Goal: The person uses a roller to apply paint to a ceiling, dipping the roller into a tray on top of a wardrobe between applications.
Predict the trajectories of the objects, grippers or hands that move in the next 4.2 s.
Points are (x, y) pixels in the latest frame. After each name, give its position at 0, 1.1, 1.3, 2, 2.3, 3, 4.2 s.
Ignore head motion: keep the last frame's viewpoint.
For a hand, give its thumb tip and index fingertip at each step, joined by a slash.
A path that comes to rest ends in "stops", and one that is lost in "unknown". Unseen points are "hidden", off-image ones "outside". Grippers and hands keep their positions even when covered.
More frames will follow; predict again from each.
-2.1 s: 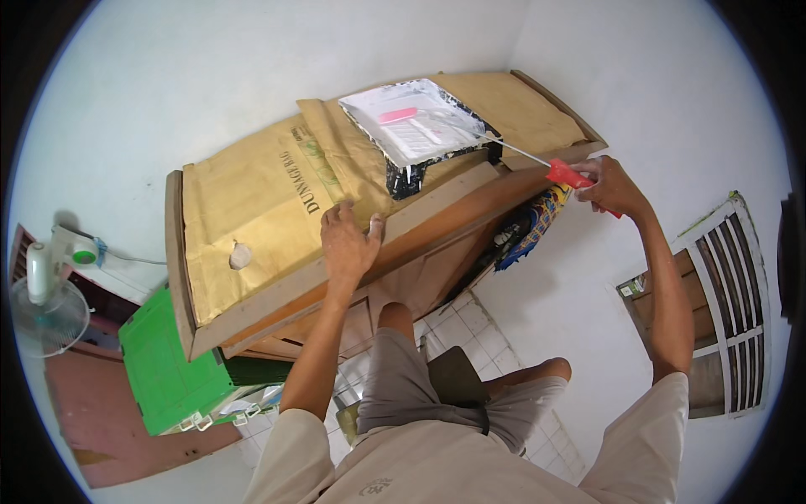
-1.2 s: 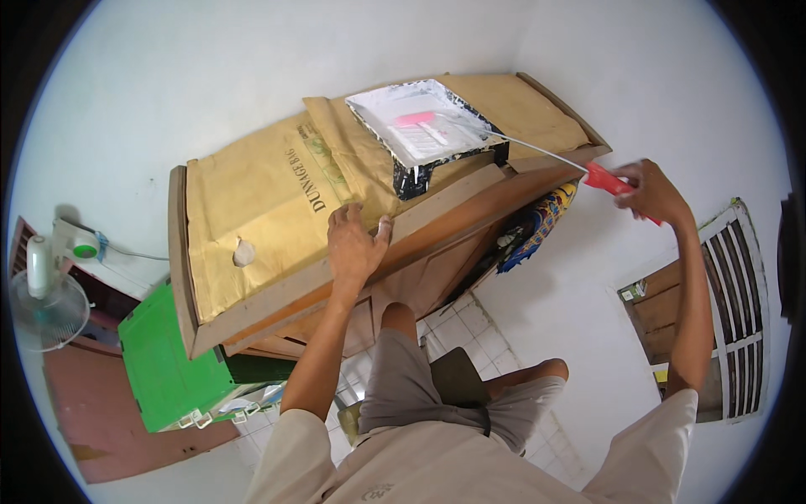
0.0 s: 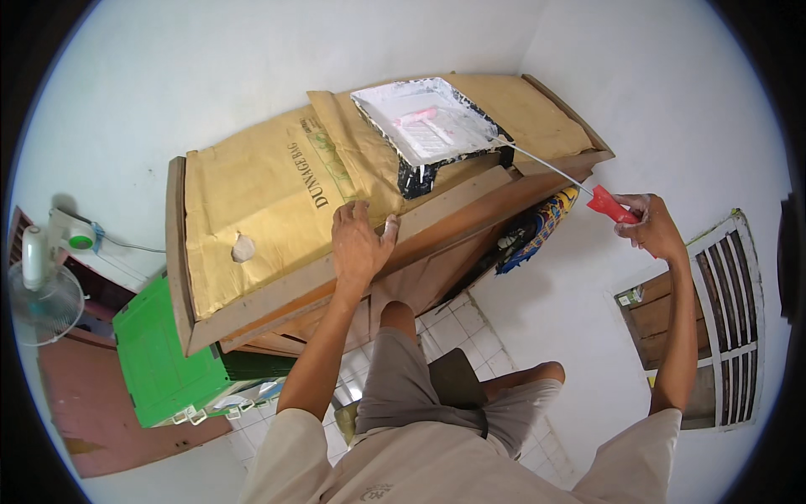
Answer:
pink paint roller with long metal shaft and red handle: (544, 164) (529, 160) (526, 162) (562, 207) (623, 244) hidden hidden
left hand: (389, 219)/(366, 205) (389, 216)/(364, 204) (385, 220)/(363, 211) (485, 223)/(493, 194) (476, 191)/(486, 166) (496, 182)/(498, 164) (489, 181)/(499, 163)
right hand: (622, 230)/(614, 201) (598, 220)/(589, 192) (596, 222)/(588, 195) (601, 312)/(605, 305) (612, 360)/(619, 354) (767, 346)/(762, 348) unknown

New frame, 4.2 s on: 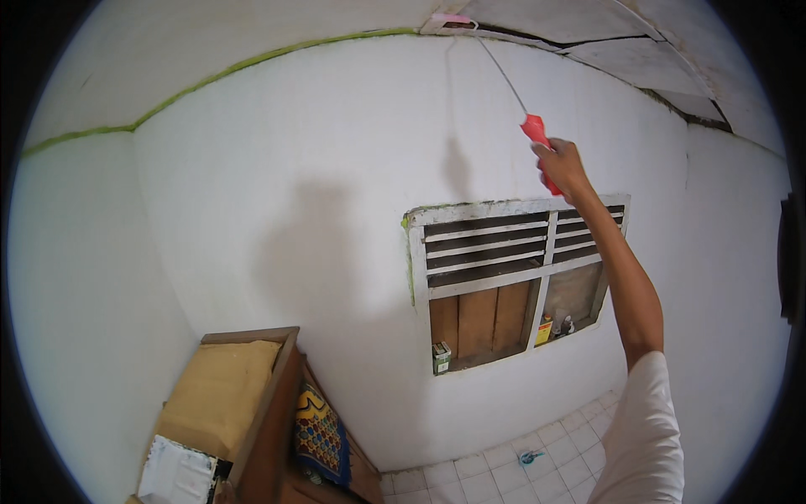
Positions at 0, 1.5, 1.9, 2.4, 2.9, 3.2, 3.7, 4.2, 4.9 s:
pink paint roller with long metal shaft and red handle: (509, 83) (473, 81) (464, 82) (474, 83) (514, 91) (554, 109) (532, 75) (547, 78) (627, 114)
right hand: (534, 145)/(536, 155) (491, 133)/(497, 141) (473, 133)/(476, 143) (487, 138)/(489, 147) (538, 172)/(535, 178) (575, 220)/(567, 224) (555, 188)/(550, 195) (571, 202)/(566, 211) (633, 293)/(620, 299)

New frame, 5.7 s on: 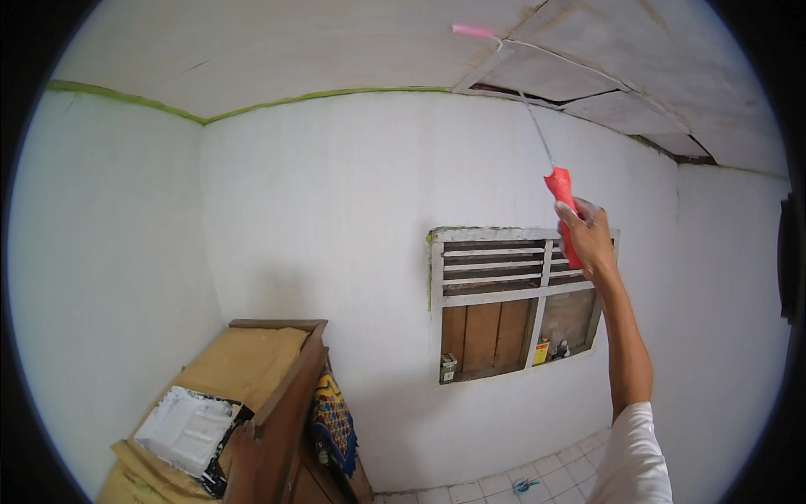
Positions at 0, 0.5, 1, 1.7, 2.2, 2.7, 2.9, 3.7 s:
pink paint roller with long metal shaft and red handle: (538, 129) (535, 141) (565, 141) (579, 143) (560, 144) (566, 133) (591, 142) (616, 136)
right hand: (558, 204)/(555, 212) (548, 222)/(545, 223) (575, 218)/(572, 219) (584, 227)/(584, 223) (573, 230)/(569, 233) (586, 212)/(583, 213) (609, 225)/(604, 228) (642, 239)/(634, 236)

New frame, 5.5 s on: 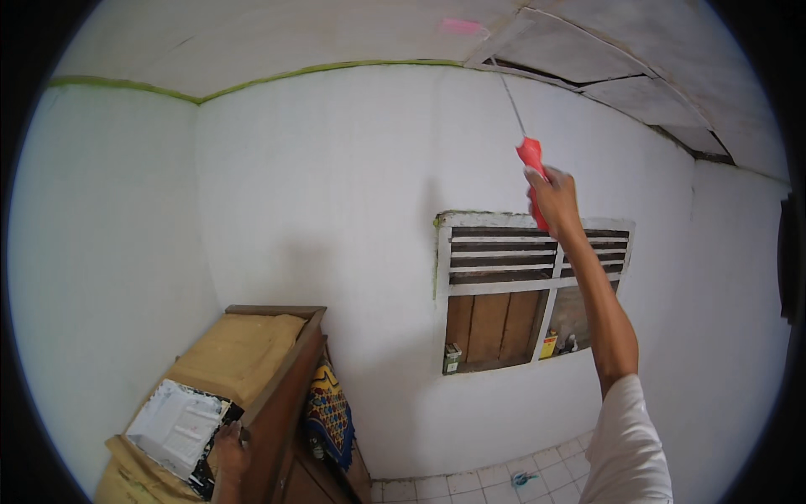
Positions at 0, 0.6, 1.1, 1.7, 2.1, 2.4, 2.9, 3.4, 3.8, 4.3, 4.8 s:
pink paint roller with long metal shaft and red handle: (514, 103) (503, 102) (470, 97) (504, 268) (461, 459) (445, 454) (418, 444) (408, 418) (402, 432) (407, 448) (424, 419)
left hand: (242, 442)/(236, 426) (244, 445)/(236, 427) (246, 440)/(239, 426) (244, 445)/(236, 427) (237, 435)/(229, 418) (235, 437)/(228, 419) (240, 444)/(230, 428) (254, 443)/(238, 428) (255, 448)/(240, 439) (258, 446)/(244, 435) (261, 441)/(260, 435)
right hand: (526, 170)/(525, 178) (515, 187)/(512, 193) (481, 141)/(481, 152) (490, 393)/(494, 397) outside outside outside (436, 488)/(445, 492) (431, 497)/(438, 498) outside (469, 493)/(474, 496)

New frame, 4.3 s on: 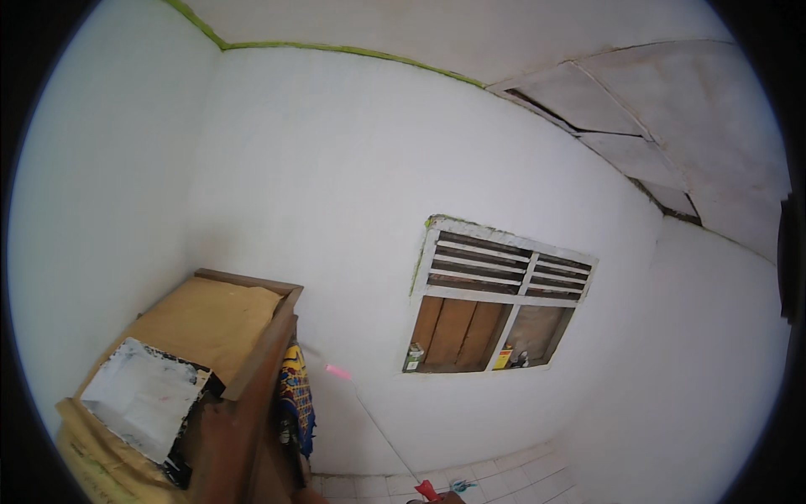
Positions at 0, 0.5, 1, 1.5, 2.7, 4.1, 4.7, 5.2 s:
pink paint roller with long metal shaft and red handle: (385, 437) (418, 405) (279, 383) (221, 393) (220, 387) (221, 383) (257, 389) (225, 391)
left hand: (239, 424)/(224, 410) (245, 418)/(243, 412) (238, 417)/(233, 410) stops
right hand: (427, 503)/(423, 497) (462, 478)/(466, 482) (400, 426)/(400, 412) (300, 403)/(306, 391) (285, 387)/(297, 378) (288, 382)/(301, 371) (339, 387)/(346, 373) (299, 393)/(310, 381)

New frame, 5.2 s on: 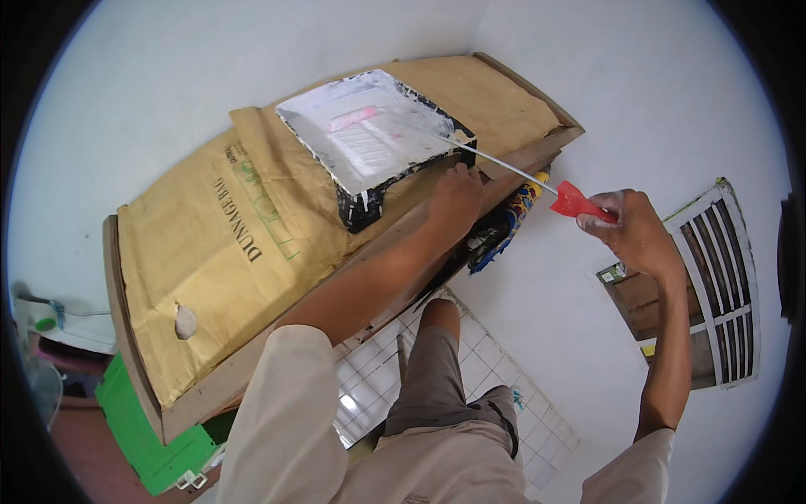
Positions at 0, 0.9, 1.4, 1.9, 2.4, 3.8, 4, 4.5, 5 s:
pink paint roller with long metal shaft and red handle: (499, 163) (596, 278) (687, 293) hidden hidden hidden hidden hidden hidden
left hand: (467, 192)/(466, 183) (498, 194)/(494, 153) (523, 172)/(511, 149) (514, 165)/(500, 150) (516, 166)/(503, 149) (520, 166)/(508, 151) (516, 166)/(504, 150) (521, 167)/(510, 151) (516, 167)/(503, 149)
right hand: (587, 223)/(598, 219) (580, 399)/(583, 403) (644, 385)/(640, 391) (763, 269)/(756, 276) unknown

